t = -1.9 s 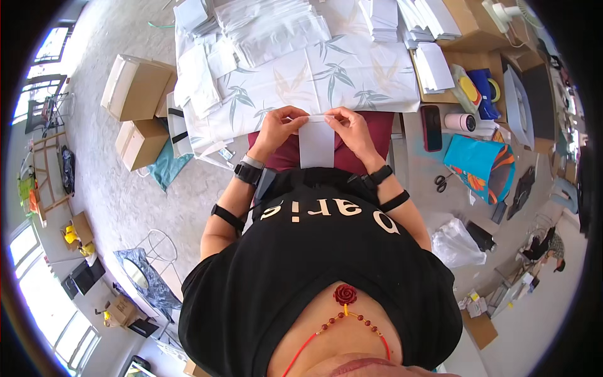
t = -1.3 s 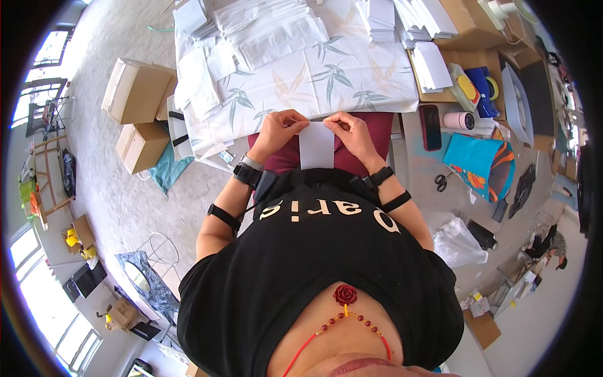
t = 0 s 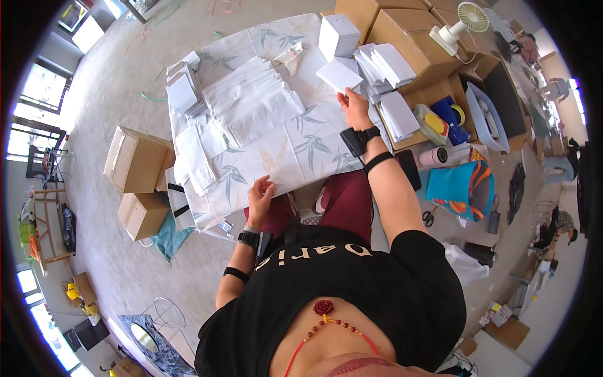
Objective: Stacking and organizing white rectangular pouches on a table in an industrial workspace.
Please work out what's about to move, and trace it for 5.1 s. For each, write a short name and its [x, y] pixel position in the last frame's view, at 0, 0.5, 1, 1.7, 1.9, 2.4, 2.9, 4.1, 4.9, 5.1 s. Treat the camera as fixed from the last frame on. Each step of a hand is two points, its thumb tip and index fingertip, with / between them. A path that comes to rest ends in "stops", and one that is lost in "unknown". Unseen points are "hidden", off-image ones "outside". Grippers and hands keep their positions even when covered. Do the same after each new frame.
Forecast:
stack of translucent plastic sleeves: [195, 158] [195, 158] [195, 158] [193, 153] [192, 153] [181, 140] [294, 120] [287, 137] [277, 141] [275, 141]
left hand: [273, 185]/[269, 176] [263, 185]/[259, 176] [205, 179]/[190, 180] [198, 163]/[187, 170] [193, 163]/[186, 166] [179, 143]/[171, 141] [282, 121]/[279, 113] [264, 140]/[266, 134] [266, 140]/[263, 130] [263, 137]/[260, 127]
right hand: [343, 88]/[340, 90] [337, 102]/[335, 102] [313, 153]/[312, 151] [312, 155]/[311, 152] [313, 155]/[311, 152] [313, 156]/[312, 153] [312, 158]/[311, 154] [306, 138]/[313, 119] [296, 155]/[286, 120] [294, 153]/[285, 119]

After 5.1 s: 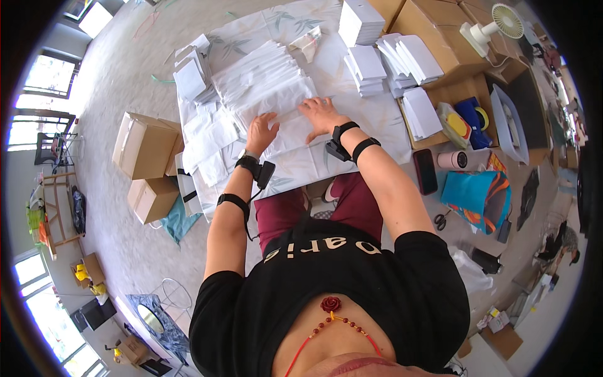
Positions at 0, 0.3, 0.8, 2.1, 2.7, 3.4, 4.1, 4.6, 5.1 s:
translucent plastic sleeve: hidden hidden hidden [310, 144] [307, 157] [297, 163] stops
left hand: [278, 125]/[275, 115] [283, 143]/[276, 117] [279, 153]/[274, 120] [297, 163]/[293, 162] [286, 174]/[285, 171] [329, 166]/[329, 157] [329, 164]/[327, 161] [328, 164]/[325, 160] [294, 290]/[315, 290]
right hand: [309, 144]/[301, 107] [320, 148]/[305, 111] [320, 142]/[306, 113] [315, 153]/[312, 157] [334, 155]/[335, 149] [336, 155]/[334, 157] [343, 155]/[331, 158] [331, 163]/[331, 159] [333, 161]/[332, 161]

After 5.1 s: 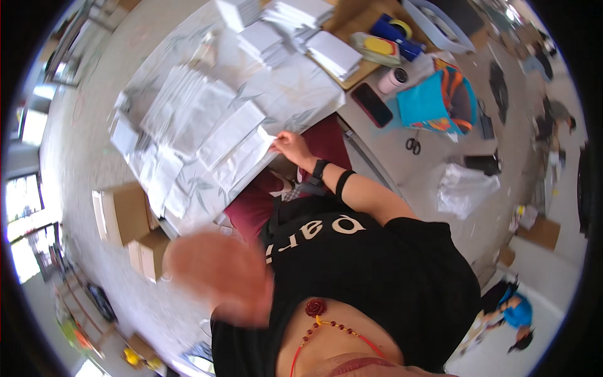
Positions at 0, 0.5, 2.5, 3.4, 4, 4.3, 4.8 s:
left hand: [239, 272]/[257, 265] outside outside [213, 344]/[231, 356] [275, 143]/[272, 134] [270, 147]/[264, 138] [276, 146]/[269, 140]
right hand: [278, 140]/[278, 140] [275, 139]/[275, 140] [272, 132]/[273, 134] [270, 141]/[274, 143] [272, 140]/[273, 141] [271, 140]/[270, 141] [284, 127]/[274, 139]

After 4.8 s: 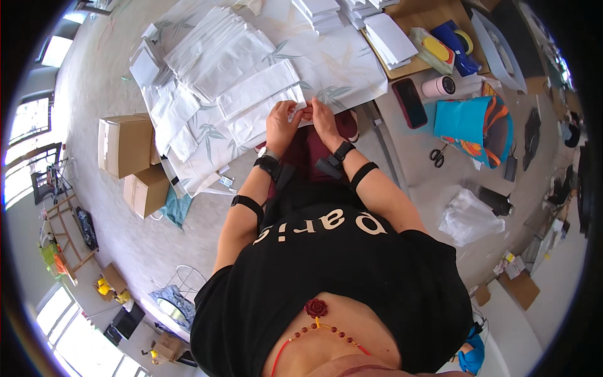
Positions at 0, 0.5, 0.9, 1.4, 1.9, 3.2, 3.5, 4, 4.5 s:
translucent plastic sleeve: [263, 117] [263, 117] [262, 117] [263, 117] [260, 119] [255, 112] [252, 115] [237, 122] [240, 122]
left hand: [300, 113]/[295, 105] [300, 107]/[297, 105] [299, 107]/[297, 106] [300, 108]/[298, 106] [292, 104]/[290, 103] [242, 121]/[245, 119] [234, 124]/[236, 122] [226, 126]/[226, 125] [232, 128]/[233, 126]
right hand: [314, 96]/[300, 105] [312, 100]/[303, 104] [304, 109]/[303, 106] [305, 108]/[304, 106] [306, 106]/[304, 106] [315, 102]/[311, 94] [287, 133]/[280, 108] [270, 128]/[270, 108] [293, 127]/[288, 124]

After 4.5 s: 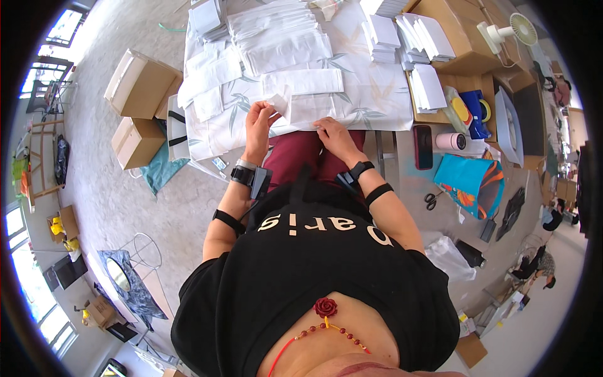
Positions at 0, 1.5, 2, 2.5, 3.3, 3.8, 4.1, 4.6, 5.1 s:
translucent plastic sleeve: [279, 105] [284, 102] [290, 104] [295, 109] [305, 105] [330, 102] [335, 108] stops
left hand: [269, 106]/[271, 106] [275, 110]/[277, 110] [284, 110]/[285, 110] [305, 116]/[305, 112] [291, 124]/[263, 102] [285, 122]/[278, 109] [286, 124]/[285, 112] stops
right hand: [321, 130]/[316, 125] [306, 141]/[306, 134] [310, 151]/[312, 141] [314, 107]/[319, 116] [328, 99]/[326, 101] [362, 98]/[360, 98] [368, 106]/[367, 106] [369, 106]/[373, 105] [369, 107]/[374, 106]

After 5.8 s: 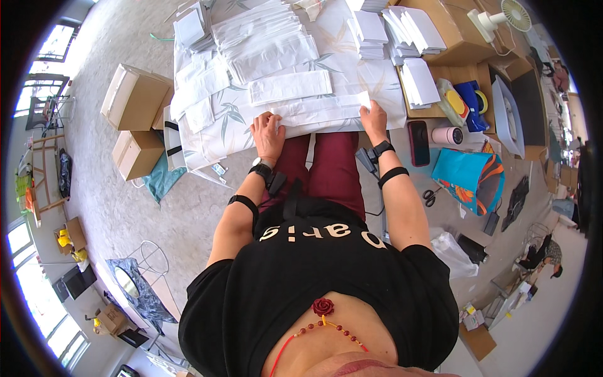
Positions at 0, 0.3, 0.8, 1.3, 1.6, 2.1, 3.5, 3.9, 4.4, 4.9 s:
translucent plastic sleeve: hidden hidden hidden hidden hidden [274, 114] [301, 108] [308, 113] [299, 113] [305, 113]
left hand: [281, 128]/[279, 119] [280, 127]/[279, 119] [278, 127]/[277, 119] [275, 128]/[274, 117] [279, 128]/[279, 120] [261, 119]/[260, 117] [295, 110]/[297, 106] [293, 111]/[296, 106] [272, 116]/[270, 110] [308, 138]/[299, 111]
right hand: [361, 106]/[367, 103] [335, 107]/[338, 96] [303, 125]/[300, 117] [302, 119]/[299, 113] [297, 120]/[292, 112] [293, 123]/[290, 110] [330, 110]/[327, 105] [325, 109]/[332, 104] stops

